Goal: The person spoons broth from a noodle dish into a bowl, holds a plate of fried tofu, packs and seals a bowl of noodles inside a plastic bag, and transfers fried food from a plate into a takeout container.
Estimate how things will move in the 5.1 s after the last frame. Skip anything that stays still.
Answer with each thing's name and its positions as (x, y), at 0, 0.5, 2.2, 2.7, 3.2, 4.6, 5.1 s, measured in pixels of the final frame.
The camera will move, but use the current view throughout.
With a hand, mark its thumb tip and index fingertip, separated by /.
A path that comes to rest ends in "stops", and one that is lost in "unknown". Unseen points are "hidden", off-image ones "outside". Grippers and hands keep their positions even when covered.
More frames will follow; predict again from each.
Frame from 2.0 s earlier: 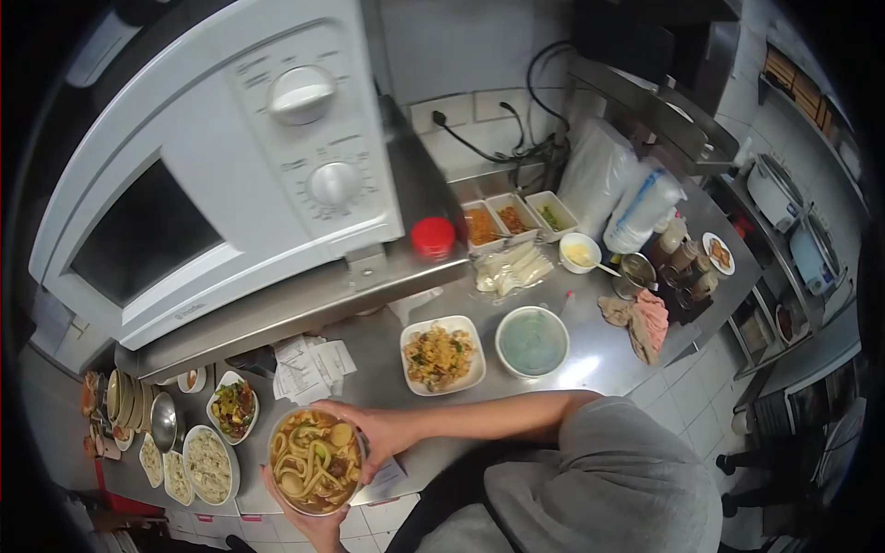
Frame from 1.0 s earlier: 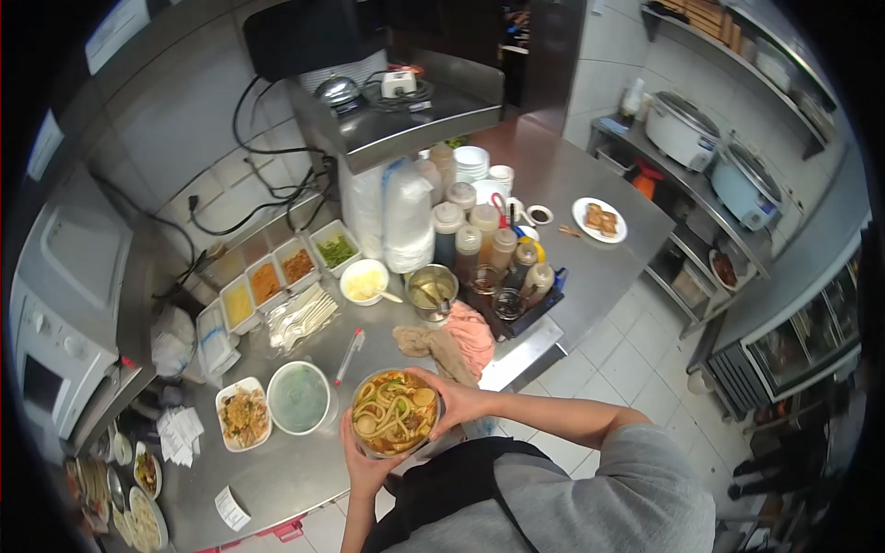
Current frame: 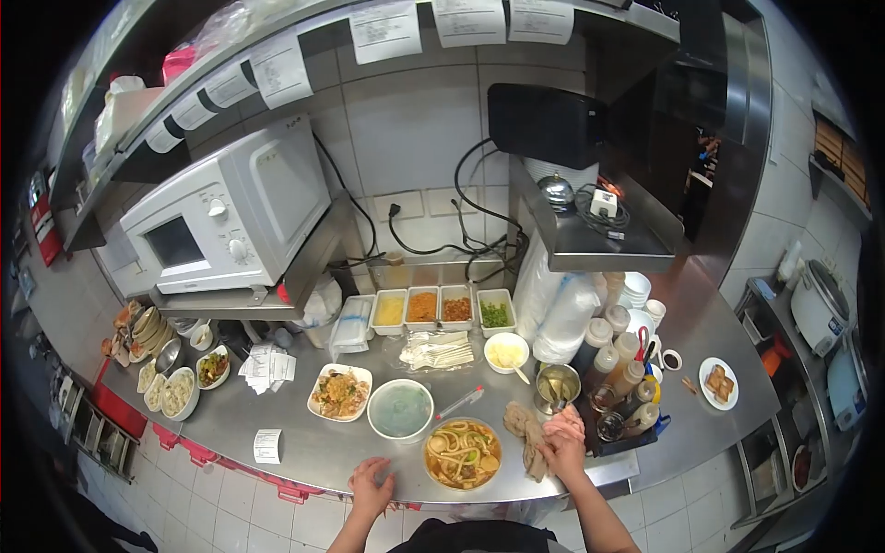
white plate of fried tofu: (718, 383) (718, 383) (718, 383) (726, 397) (734, 411) (536, 472) (534, 470)
left hand: (393, 477)/(390, 464) (411, 485)/(403, 489) unknown

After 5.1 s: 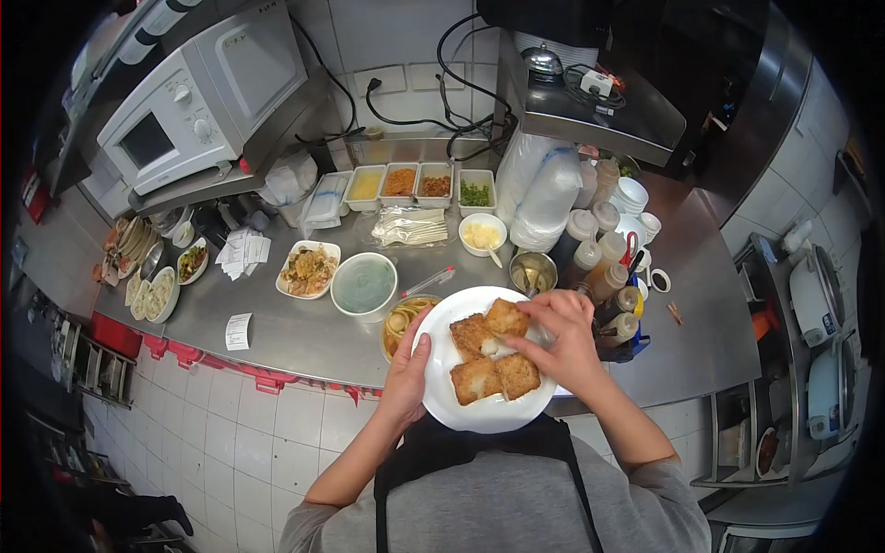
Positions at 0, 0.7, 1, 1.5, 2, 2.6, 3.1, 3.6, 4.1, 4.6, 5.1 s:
white plate of fried tofu: (488, 359) (481, 360) (478, 361) (477, 363) (479, 362) (321, 378) (308, 360) (299, 353) (299, 347) (269, 366) (261, 366)
pink cloth: (535, 333) (535, 333) (535, 333) (535, 333) (535, 333) (535, 333) (536, 320) (541, 342) (555, 324) (376, 358) (251, 324)
brown cloth: (497, 331) (497, 331) (497, 331) (497, 331) (497, 331) (497, 331) (497, 331) (529, 314) (515, 330) stops
right hand: (517, 345)/(526, 311) (516, 359)/(502, 320) (513, 404)/(496, 362) (482, 417)/(474, 375) (537, 387)/(543, 356) (524, 352)/(524, 341) (521, 350)/(525, 350) (577, 285)/(564, 289) (591, 285)/(581, 282) (400, 316)/(367, 291) (250, 328)/(247, 327)

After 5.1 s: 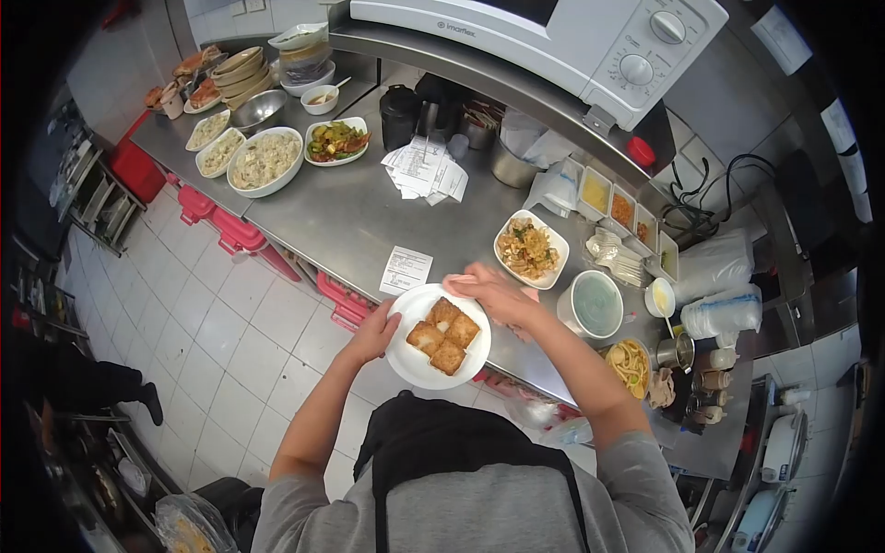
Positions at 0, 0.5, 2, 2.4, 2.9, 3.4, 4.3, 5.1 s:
white plate of fried tofu: (438, 336) (437, 335) (479, 321) (487, 315) (489, 316) (488, 321) (507, 370) (548, 365)
pink cloth: (459, 285) (524, 301) (546, 365) (539, 373) (519, 358) (556, 341) hidden hidden
left hand: (399, 316)/(401, 303) (398, 316)/(400, 303) (459, 356)/(472, 361) (477, 360)/(489, 369) (459, 346)/(469, 355) (463, 346)/(463, 350) (454, 360)/(459, 360) (346, 315)/(349, 320)
right hand: (463, 293)/(451, 286) (480, 313)/(463, 309) (500, 382)/(492, 361) (500, 385)/(487, 362) (522, 376)/(512, 354) (539, 372)/(556, 338) (593, 333)/(550, 322) (597, 374)/(580, 359)

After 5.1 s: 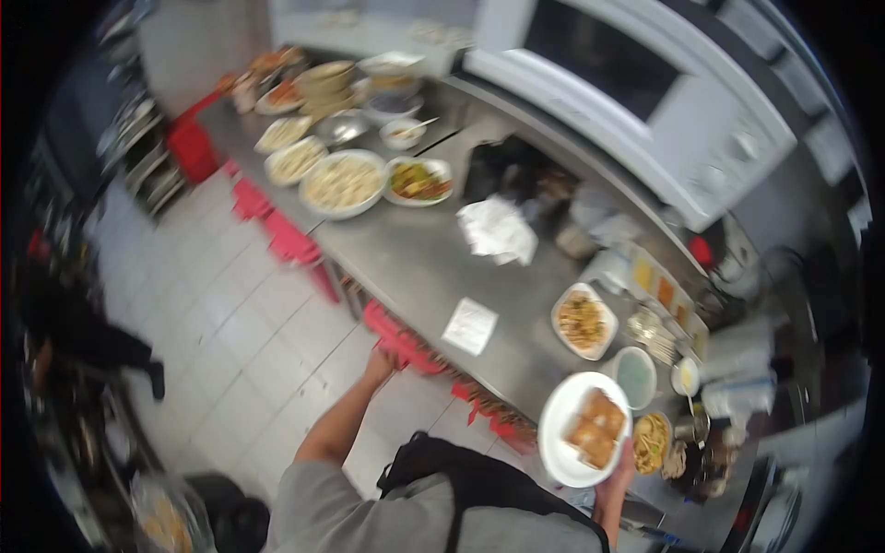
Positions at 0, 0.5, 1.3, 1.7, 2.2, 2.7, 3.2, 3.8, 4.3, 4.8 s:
white plate of fried tofu: (586, 429) (620, 428) (608, 433) (590, 430) (616, 454) (724, 539) (729, 505) (747, 469) stops
wooden clothespin: hidden hidden hidden (429, 318) (607, 394) (724, 499) (724, 499) hidden hidden hidden
left hand: (395, 352)/(396, 356) (348, 283)/(360, 284) (367, 314)/(378, 314) (412, 309)/(414, 308) (601, 377)/(602, 359) (652, 400)/(649, 388) (727, 442)/(727, 426) (733, 454)/(730, 435) (714, 448)/(714, 429) (587, 406)/(583, 398)
right hand: (629, 441)/(614, 426) (660, 447)/(648, 433) (650, 454)/(638, 438) (637, 449)/(628, 439) (651, 474)/(640, 459) outside (724, 517)/(723, 514) (743, 482)/(742, 479) (759, 496)/(756, 482) (658, 463)/(661, 441)

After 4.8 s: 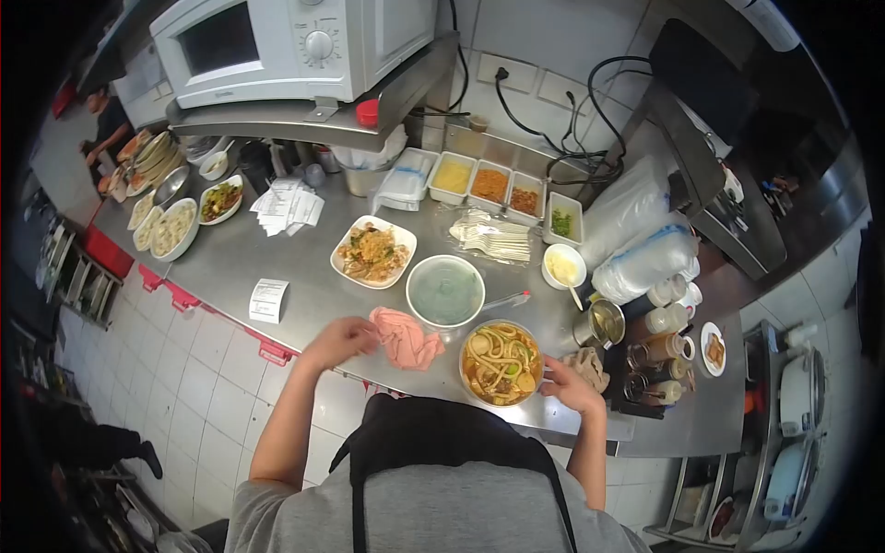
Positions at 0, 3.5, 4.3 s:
right hand: (540, 385)/(535, 355) (611, 344)/(618, 335) (520, 437)/(421, 380)

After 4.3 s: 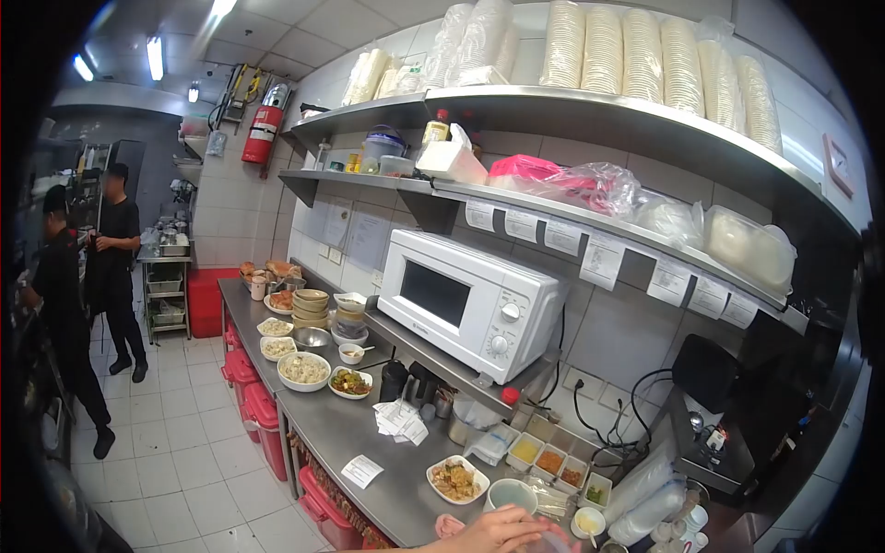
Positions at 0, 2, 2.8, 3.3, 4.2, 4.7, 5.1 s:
clear plastic lid: (542, 542) (301, 490) outside outside outside outside outside
clear plastic bag of lids: (592, 188) (592, 188) (609, 196) hidden hidden hidden hidden
left hand: (534, 539)/(542, 528) (263, 436)/(276, 438) (591, 199)/(606, 193) (590, 357)/(603, 357) outside/(551, 542) outside/(555, 542) (543, 539)/(560, 537)
right hand: (565, 529)/(525, 504) outside outside outside outside outside outside

